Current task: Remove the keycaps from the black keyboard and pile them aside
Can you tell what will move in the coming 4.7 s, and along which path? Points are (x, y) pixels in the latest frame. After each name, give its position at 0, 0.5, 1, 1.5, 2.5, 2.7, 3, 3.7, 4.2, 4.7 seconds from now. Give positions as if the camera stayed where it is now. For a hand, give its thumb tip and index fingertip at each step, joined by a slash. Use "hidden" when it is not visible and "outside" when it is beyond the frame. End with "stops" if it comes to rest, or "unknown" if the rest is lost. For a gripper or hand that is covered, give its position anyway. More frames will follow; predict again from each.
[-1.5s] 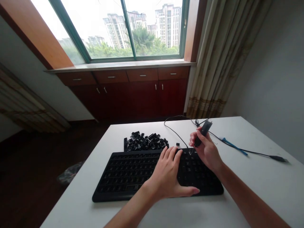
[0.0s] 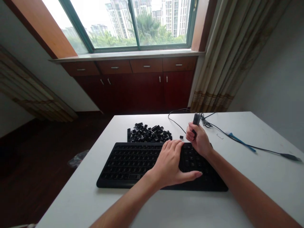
dark gray keycap puller tool: (195, 125) (188, 129) (191, 126) (202, 126) (195, 127) (196, 126) (197, 127) (199, 129) (197, 130) (204, 128)
left hand: (202, 176)/(186, 143) (203, 146)/(186, 125) (200, 146)/(190, 129) (209, 160)/(188, 133) (208, 159)/(185, 131) (208, 160)/(184, 131) (209, 160)/(185, 131) (187, 142)/(185, 131) (206, 152)/(192, 131) (202, 161)/(193, 136)
right hand: (188, 123)/(193, 130) (181, 128)/(182, 133) (186, 126)/(186, 133) (196, 120)/(198, 134) (187, 125)/(189, 134) (190, 123)/(192, 132) (190, 123)/(193, 133) (190, 124)/(196, 137) (186, 129)/(194, 140) (194, 124)/(200, 136)

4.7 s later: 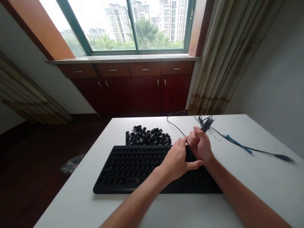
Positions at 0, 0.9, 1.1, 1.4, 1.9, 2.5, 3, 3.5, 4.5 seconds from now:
dark gray keycap puller tool: (203, 130) (196, 131) (196, 130) (198, 131) (195, 132) (189, 131) (191, 130) (184, 138) (196, 136)
left hand: (201, 163)/(192, 138) (172, 143)/(176, 143) (177, 144)/(180, 137) (181, 148)/(187, 139) (183, 153)/(185, 137) (195, 151)/(188, 135) (184, 142)/(181, 133) (181, 138)/(177, 133) (173, 133)/(177, 137)
right hand: (193, 126)/(199, 138) (187, 127)/(191, 136) (187, 127)/(191, 135) (188, 126)/(193, 136) (187, 127)/(191, 137) (182, 128)/(186, 140) (194, 123)/(188, 130) (187, 143)/(183, 132) (192, 126)/(193, 133)

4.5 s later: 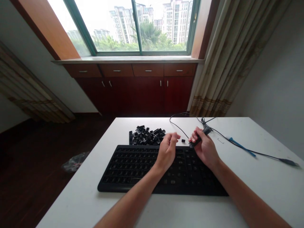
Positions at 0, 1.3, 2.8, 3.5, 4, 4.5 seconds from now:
dark gray keycap puller tool: (200, 137) (197, 144) (203, 144) (194, 136) (182, 135) (180, 137)
left hand: (177, 134)/(181, 138) (179, 136)/(182, 140) (182, 159)/(184, 150) (178, 141)/(178, 136) (179, 135)/(178, 133) (176, 133)/(176, 128)
right hand: (196, 127)/(197, 134) (194, 131)/(192, 140) (206, 130)/(211, 144) (204, 126)/(195, 128) (190, 134)/(185, 131) (183, 146)/(178, 141)

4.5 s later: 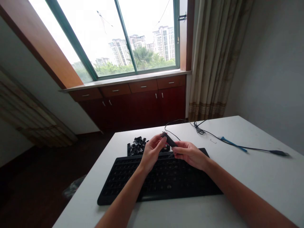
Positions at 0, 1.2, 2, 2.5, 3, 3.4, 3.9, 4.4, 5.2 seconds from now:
dark gray keycap puller tool: (171, 142) (198, 135) (191, 140) (189, 137) (191, 144) (193, 142) (192, 138) (189, 138) (186, 142)
left hand: (166, 138)/(167, 134) (187, 163)/(187, 155) (187, 164)/(188, 158) (183, 162)/(184, 146) (199, 160)/(191, 146) (204, 164)/(189, 144) (192, 173)/(183, 169) (173, 150)/(168, 154) (197, 162)/(182, 142)
right hand: (173, 149)/(170, 145) (190, 128)/(196, 140) (183, 134)/(188, 147) (184, 132)/(187, 147) (181, 140)/(188, 155) (185, 138)/(190, 155) (184, 132)/(189, 147) (182, 133)/(186, 147) (177, 139)/(183, 153)

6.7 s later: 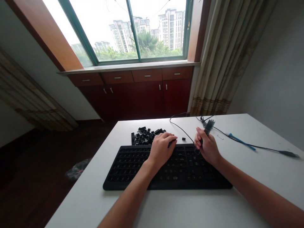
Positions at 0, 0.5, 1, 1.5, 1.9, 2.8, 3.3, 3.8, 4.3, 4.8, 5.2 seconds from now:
dark gray keycap puller tool: (205, 134) (210, 136) (207, 137) (202, 136) (195, 140) (206, 143) (221, 136) (206, 139) (203, 141) (204, 145) (211, 143)
left hand: (177, 142)/(180, 140) (191, 150)/(192, 147) (199, 165)/(197, 157) (202, 169)/(196, 144) (207, 158)/(189, 136) (212, 165)/(199, 140) (201, 163)/(200, 156) (177, 140)/(178, 138) (196, 153)/(196, 142) (215, 170)/(193, 141) (220, 180)/(199, 145)
right hand: (197, 127)/(200, 139) (203, 133)/(199, 132) (203, 130)/(204, 145) (195, 132)/(200, 149) (186, 134)/(192, 147) (198, 136)/(200, 152) (213, 127)/(218, 143) (196, 133)/(203, 148) (195, 135)/(198, 150) (196, 139)/(201, 157) (205, 135)/(207, 155)

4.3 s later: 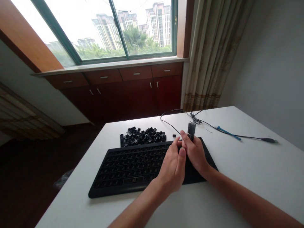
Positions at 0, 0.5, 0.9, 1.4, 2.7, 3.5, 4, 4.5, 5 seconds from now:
dark gray keycap puller tool: (190, 137) (190, 141) (197, 137) (190, 136) (203, 133) (193, 136) (196, 146) (195, 150) (188, 155)
left hand: (182, 149)/(184, 138) (202, 163)/(181, 138) (206, 172)/(187, 140) (207, 174)/(184, 138) (190, 162)/(189, 157) (183, 165)/(181, 155) (191, 174)/(192, 173) (190, 177)/(191, 172) (210, 189)/(183, 146)
right hand: (182, 132)/(186, 146) (182, 135)/(187, 152) (191, 130)/(194, 149) (182, 130)/(187, 147) (198, 124)/(200, 140) (184, 131)/(189, 145) (187, 140)/(193, 158) (186, 144)/(191, 160) (181, 155)/(188, 169)

